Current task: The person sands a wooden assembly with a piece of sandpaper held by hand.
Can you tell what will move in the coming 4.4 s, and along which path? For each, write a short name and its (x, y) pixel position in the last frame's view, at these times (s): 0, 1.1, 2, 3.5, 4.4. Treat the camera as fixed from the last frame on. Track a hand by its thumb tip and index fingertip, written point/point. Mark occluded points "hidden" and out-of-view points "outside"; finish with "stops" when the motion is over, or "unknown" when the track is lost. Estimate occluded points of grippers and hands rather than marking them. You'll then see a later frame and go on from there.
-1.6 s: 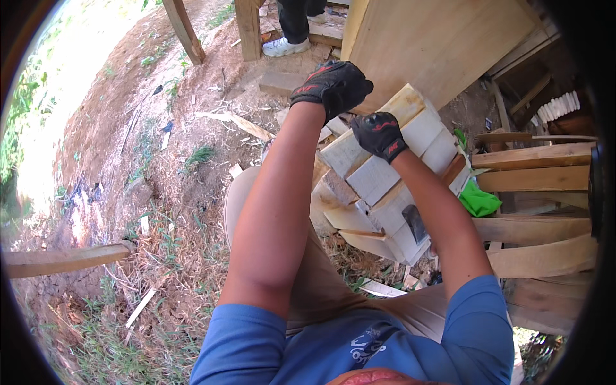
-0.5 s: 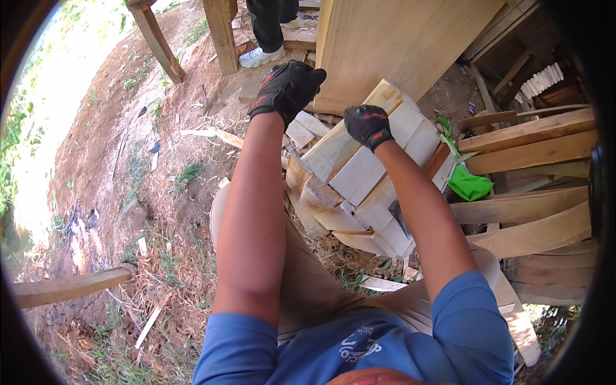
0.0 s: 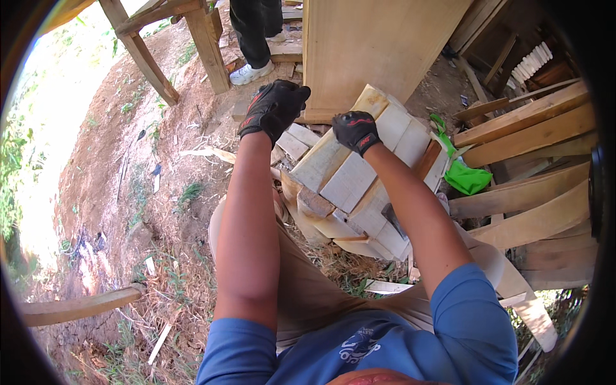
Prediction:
reddish-brown piece of sandpaper: (340, 118) hidden (310, 141) (328, 126) (454, 146)
left hand: (306, 90)/(301, 103) (307, 91)/(299, 103) (309, 98)/(302, 107) (312, 99)/(302, 107) (314, 118)/(299, 116)
right hand: (336, 124)/(338, 125) (339, 109)/(344, 108) (305, 147)/(309, 150) (324, 134)/(328, 136) (457, 146)/(450, 124)

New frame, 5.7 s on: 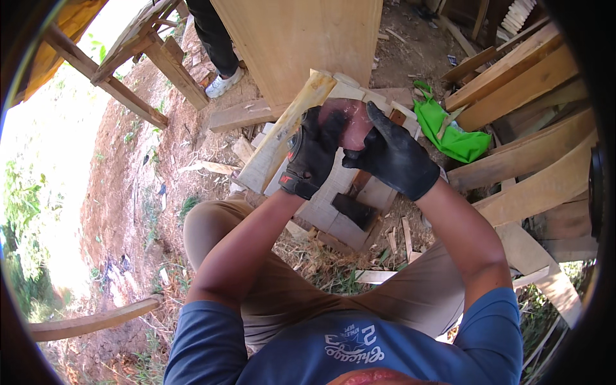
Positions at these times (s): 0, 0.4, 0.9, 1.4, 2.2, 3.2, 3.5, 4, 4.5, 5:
reddish-brown piece of sandpaper: (348, 122) (360, 125) (367, 145) (380, 131) (375, 143) (369, 130) (301, 164) (329, 119) (320, 129) (311, 140)
left hand: (343, 117)/(338, 112) (350, 123)/(349, 114) (352, 141)/(353, 128) (352, 136)/(358, 124) (366, 165)/(361, 140) (265, 99)/(265, 90) (272, 91)/(265, 82) (269, 97)/(263, 89) (264, 102)/(255, 98) (259, 111)/(251, 110)
right hand: (375, 110)/(352, 115) (396, 104)/(364, 106) (395, 111)/(353, 122) (380, 158)/(386, 117) (374, 149)/(368, 126) (369, 135)/(361, 124) (295, 181)/(302, 182) (319, 129)/(327, 131) (339, 103)/(349, 108) (339, 95)/(345, 97)

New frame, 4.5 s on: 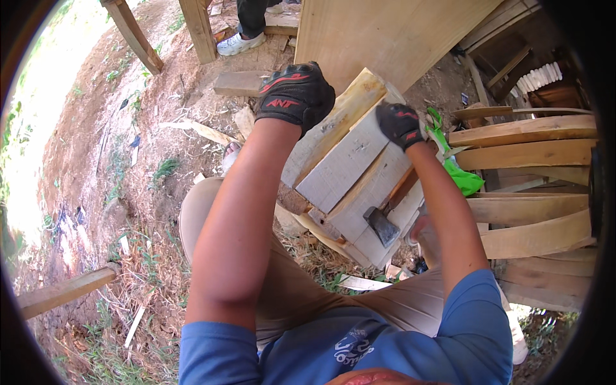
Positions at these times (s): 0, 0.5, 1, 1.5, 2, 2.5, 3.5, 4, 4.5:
reddish-brown piece of sandpaper: (355, 132) (344, 140) (333, 150) (350, 138) (366, 128) (379, 119) hidden hidden hidden
left hand: (328, 89)/(310, 78) (317, 96)/(300, 89) (321, 98)/(301, 92) (318, 98)/(298, 90) (320, 104)/(298, 100) (318, 114)/(296, 106) (322, 139)/(293, 136) (321, 143)/(293, 145) (325, 143)/(297, 140)
right hand: (377, 112)/(383, 119) (377, 103)/(380, 106) (329, 164)/(332, 164) (371, 114)/(373, 119) (383, 116)/(386, 122) (375, 121)/(379, 127) (395, 103)/(398, 107) (377, 102)/(380, 107) (377, 91)/(379, 93)

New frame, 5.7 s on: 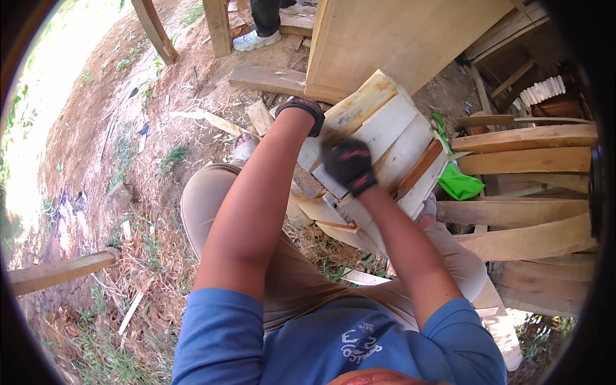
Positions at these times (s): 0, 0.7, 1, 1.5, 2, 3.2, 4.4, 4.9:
reddish-brown piece of sandpaper: (333, 138) hidden hidden hidden (354, 138) (367, 146) hidden (385, 131)
right hand: (330, 147)/(333, 149) (370, 111)/(377, 118) (369, 111)/(377, 117) (371, 114)/(375, 122) (350, 142)/(351, 144) (360, 150)/(361, 155) (413, 111)/(413, 115) (379, 134)/(379, 138)

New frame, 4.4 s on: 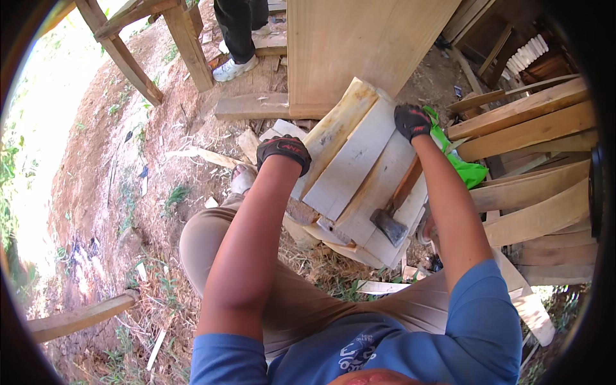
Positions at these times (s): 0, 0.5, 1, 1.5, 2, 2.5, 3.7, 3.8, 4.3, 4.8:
reddish-brown piece of sandpaper: hidden (373, 141) (338, 188) (349, 152) (332, 162) (313, 173) hidden hidden hidden hidden
right hand: (399, 113)/(401, 116) (367, 145)/(369, 149) (330, 193)/(334, 188) (342, 158)/(344, 156) (385, 133)/(386, 139) (303, 182)/(305, 184) (364, 118)/(367, 123) (346, 136)/(350, 142) (382, 113)/(384, 118) (353, 143)/(355, 146)

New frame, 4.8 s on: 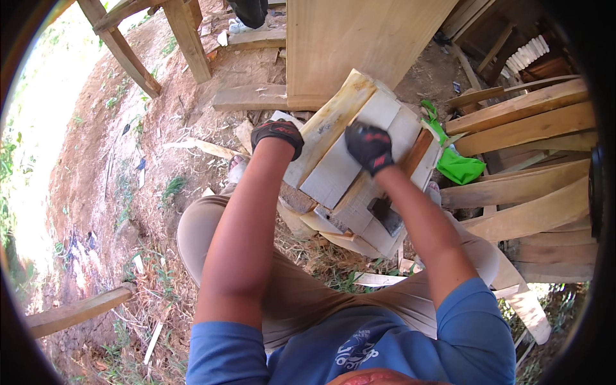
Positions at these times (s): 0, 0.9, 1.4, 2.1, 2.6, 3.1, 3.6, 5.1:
reddish-brown piece of sandpaper: hidden hidden (309, 175) hidden hidden (378, 132) hidden (343, 177)
right hand: (351, 133)/(353, 136) (363, 104)/(366, 109) (292, 185)/(297, 183) (390, 96)/(391, 100) (354, 95)/(357, 101) (370, 135)/(372, 142) (394, 105)/(393, 110) (330, 181)/(334, 181)

